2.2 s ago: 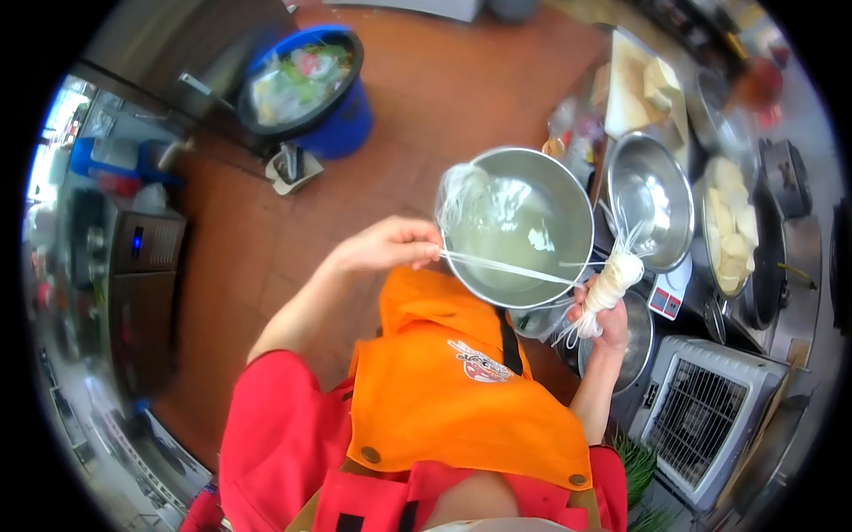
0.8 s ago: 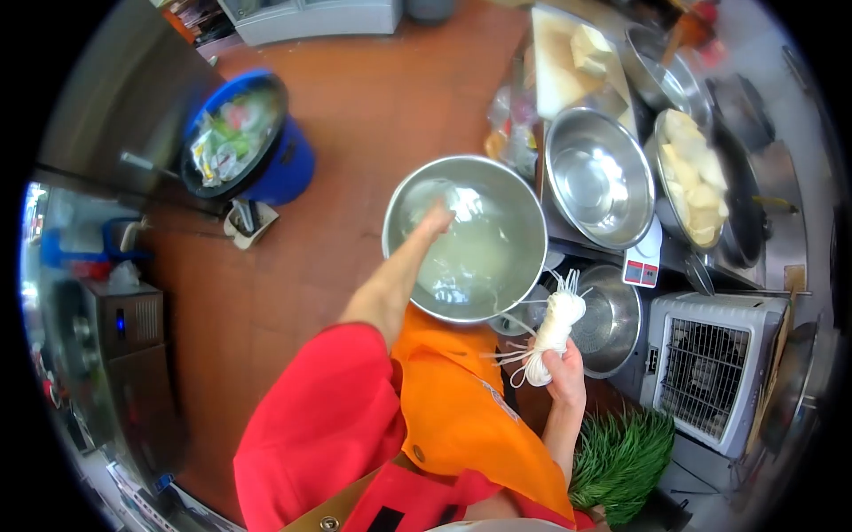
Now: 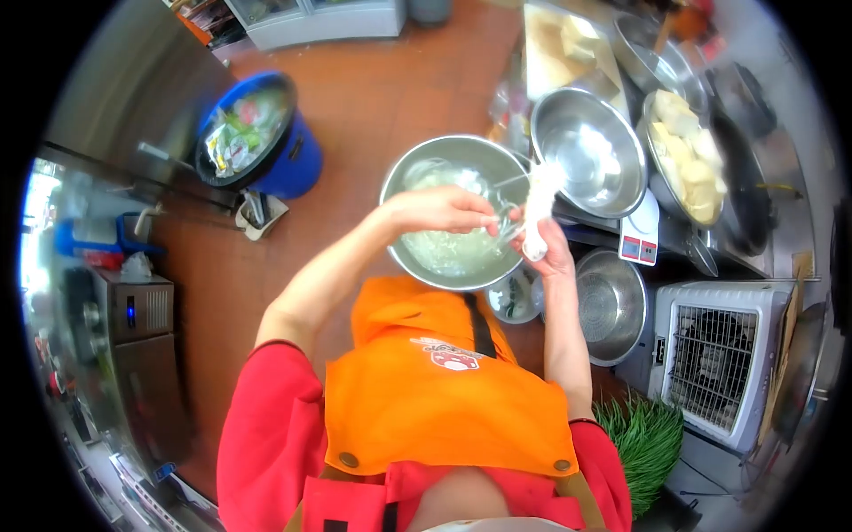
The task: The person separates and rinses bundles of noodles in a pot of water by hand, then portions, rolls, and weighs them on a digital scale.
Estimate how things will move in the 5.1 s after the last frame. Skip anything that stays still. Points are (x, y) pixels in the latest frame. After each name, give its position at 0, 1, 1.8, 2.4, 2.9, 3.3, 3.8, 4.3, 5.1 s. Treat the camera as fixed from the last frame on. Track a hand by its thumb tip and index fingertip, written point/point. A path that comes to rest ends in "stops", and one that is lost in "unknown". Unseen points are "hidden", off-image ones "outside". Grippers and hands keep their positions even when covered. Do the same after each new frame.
white noodle bundle: (539, 209) (611, 156) (674, 139) (634, 158) (575, 181) (490, 247) (523, 188) (557, 174) (554, 186)
left hand: (495, 223)/(494, 235) (412, 175)/(417, 185) (413, 179)/(417, 189) (468, 203)/(482, 160) (512, 211)/(508, 211) (515, 209)/(511, 211) (534, 229)/(528, 229) (546, 217)/(542, 225) (543, 229)/(539, 230)
right hand: (546, 221)/(523, 206) (631, 190)/(583, 169) (698, 183)/(644, 141) (648, 182)/(603, 165) (569, 204)/(571, 184) (520, 259)/(513, 236) (543, 209)/(547, 183) (573, 204)/(585, 181) (577, 211)/(585, 193)

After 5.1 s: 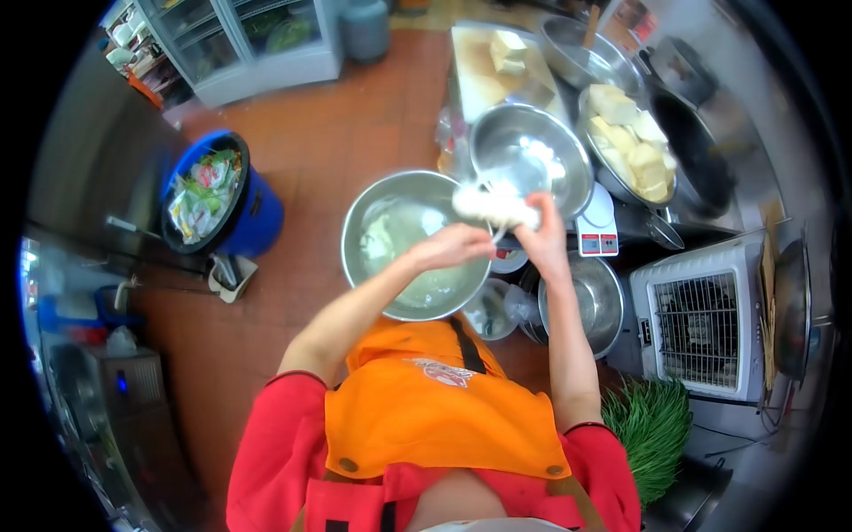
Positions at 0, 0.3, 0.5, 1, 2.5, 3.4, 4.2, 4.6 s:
white noodle bundle: (495, 207) (491, 219) (486, 249) (465, 221) (596, 198) (599, 197) (600, 198) (605, 209)
left hand: (492, 250)/(490, 251) (479, 223)/(483, 230) (479, 245)/(476, 245) (459, 226)/(464, 214) (499, 290)/(502, 288) (505, 292)/(507, 288) (545, 277)/(546, 275) (555, 264)/(554, 262)
right hand: (521, 226)/(525, 208) (514, 232)/(523, 209) (503, 254)/(496, 235) (484, 238)/(492, 218) (608, 207)/(605, 184) (613, 211)/(613, 184) (617, 214)/(619, 188) (619, 238)/(611, 239)

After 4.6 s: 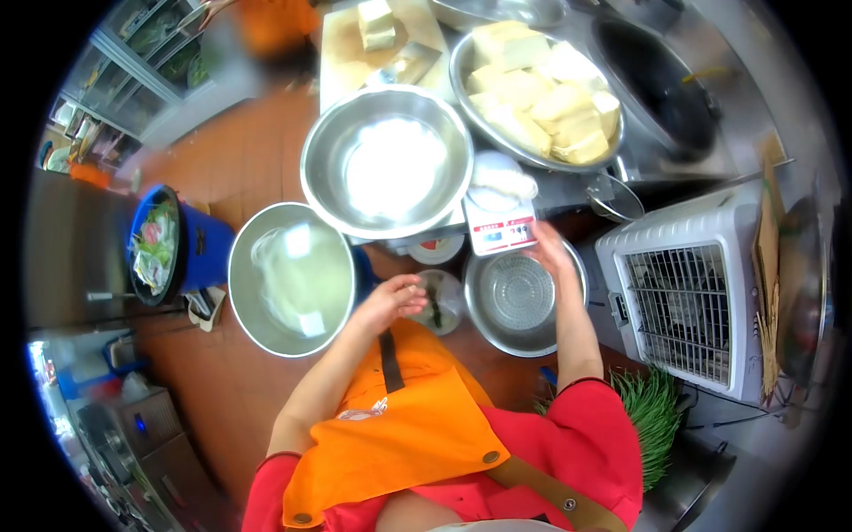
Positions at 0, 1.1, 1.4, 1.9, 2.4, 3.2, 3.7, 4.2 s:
white noodle bundle: (505, 182) (505, 182) (505, 182) (500, 185) (529, 191) (571, 263) (559, 279) (503, 268)
left hand: (414, 288)/(419, 281) (387, 295)/(395, 291) (387, 294)/(394, 290) (422, 277)/(422, 269) (456, 244)/(459, 241) (467, 246)/(468, 242) (462, 251)/(460, 246) (465, 239)/(470, 236)
right hand: (532, 223)/(528, 224) (510, 252)/(511, 246) (526, 257)/(528, 251) (504, 204)/(522, 177) (532, 213)/(540, 184) (560, 282)/(577, 260) (554, 302)/(571, 263) (519, 285)/(520, 236)

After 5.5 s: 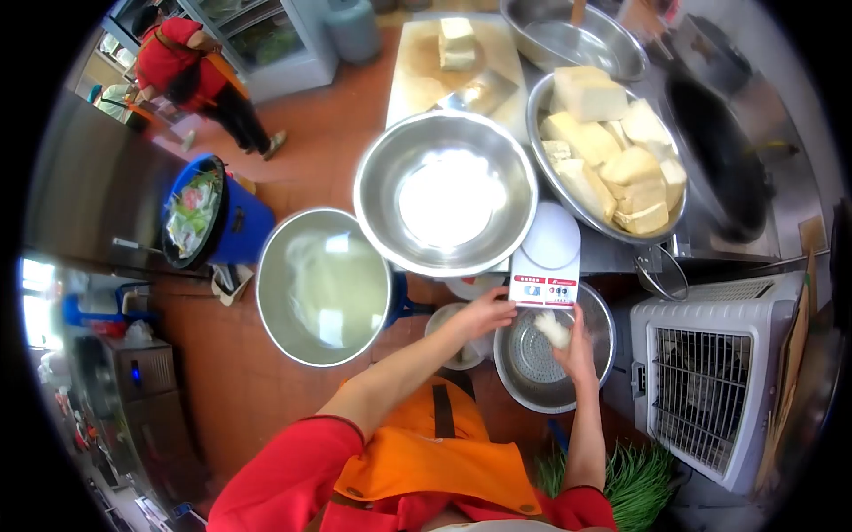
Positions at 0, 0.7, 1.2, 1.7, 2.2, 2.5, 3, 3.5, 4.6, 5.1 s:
white noodle bundle: (552, 329) (532, 367) (526, 356) (529, 360) (552, 340) (570, 310) (554, 293) (544, 297) (518, 298) (518, 299)
white digital scale: (547, 258) (546, 257) (546, 257) (546, 257) (546, 257) (546, 257) (527, 242) (508, 229) stops
empty steel mixing bowl: (446, 194) (440, 182) (446, 158) (447, 137) (447, 120) stops
left hand: (513, 300)/(509, 292) (446, 250)/(453, 247) (446, 223)/(454, 220) (445, 192)/(452, 192) (441, 163)/(451, 169) (438, 165)/(450, 178) (500, 275)/(497, 266) (476, 269)/(463, 251) (455, 304)/(447, 283) (449, 319)/(444, 303)
right hand: (558, 345)/(578, 303) (526, 387)/(557, 353) (521, 380)/(551, 344) (521, 383)/(552, 346) (545, 364)/(583, 329) (569, 322)/(575, 294) (552, 306)/(560, 277) (539, 313)/(559, 274) (537, 316)/(535, 262) (539, 317)/(534, 262)

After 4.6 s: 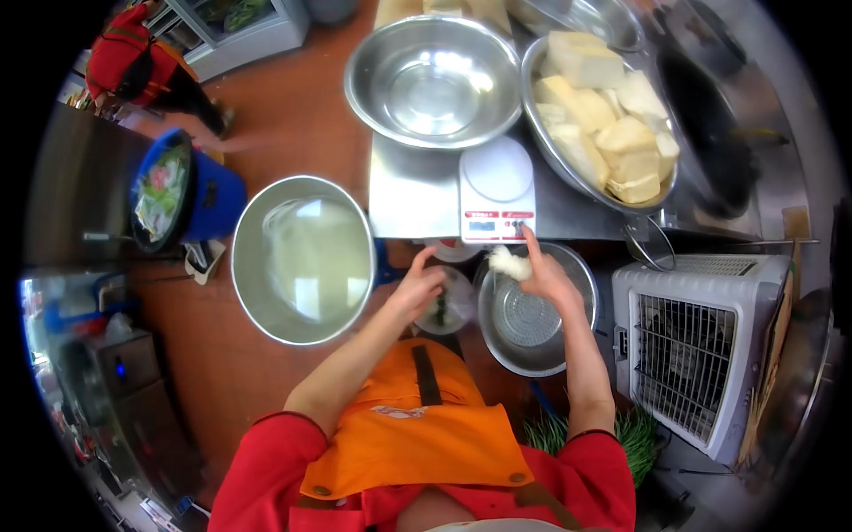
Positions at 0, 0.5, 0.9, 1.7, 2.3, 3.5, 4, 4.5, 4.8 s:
white noodle bundle: (510, 265) (510, 266) (513, 266) (497, 175) (491, 174) (488, 172) (310, 277) (213, 255) (219, 246)
left hand: (444, 272)/(434, 250) (438, 288)/(431, 271) (434, 297)/(427, 280) (422, 309)/(417, 290) (408, 314)/(407, 298) (409, 322)/(413, 308) (297, 280)/(305, 251) (186, 261)/(200, 248) (189, 257)/(209, 241)
right hand: (529, 284)/(527, 228) (532, 284)/(525, 228) (531, 286)/(528, 228) (519, 195)/(509, 152) (512, 197)/(506, 145) (501, 197)/(499, 163) (313, 316)/(308, 258) (396, 318)/(400, 316) (453, 351)/(453, 350)

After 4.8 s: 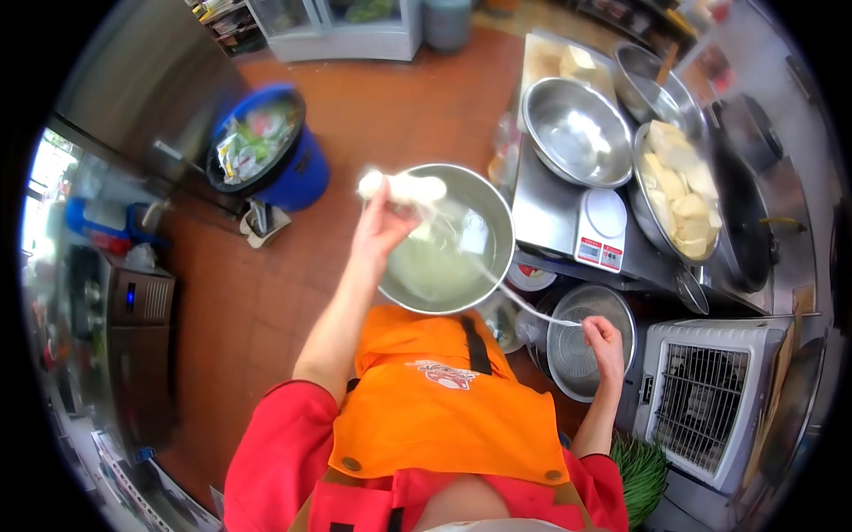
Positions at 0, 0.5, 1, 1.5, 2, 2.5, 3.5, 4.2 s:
white noodle bundle: (402, 188) (565, 273) (608, 264) (605, 209) (617, 211) (620, 211) (603, 206) (632, 209)
left hand: (381, 181)/(397, 179) (565, 258)/(566, 250) (577, 312)/(577, 294) (577, 285)/(577, 286) (589, 276)/(593, 273) (583, 261)/(588, 258) (587, 269)/(591, 269) (585, 368)/(578, 372)
right hand: (586, 323)/(583, 325) (605, 306)/(618, 281) (612, 284)/(615, 257) (616, 219)/(613, 202) (632, 233)/(639, 205) (630, 279)/(640, 264) (610, 219)/(611, 206) (627, 221)/(631, 213)

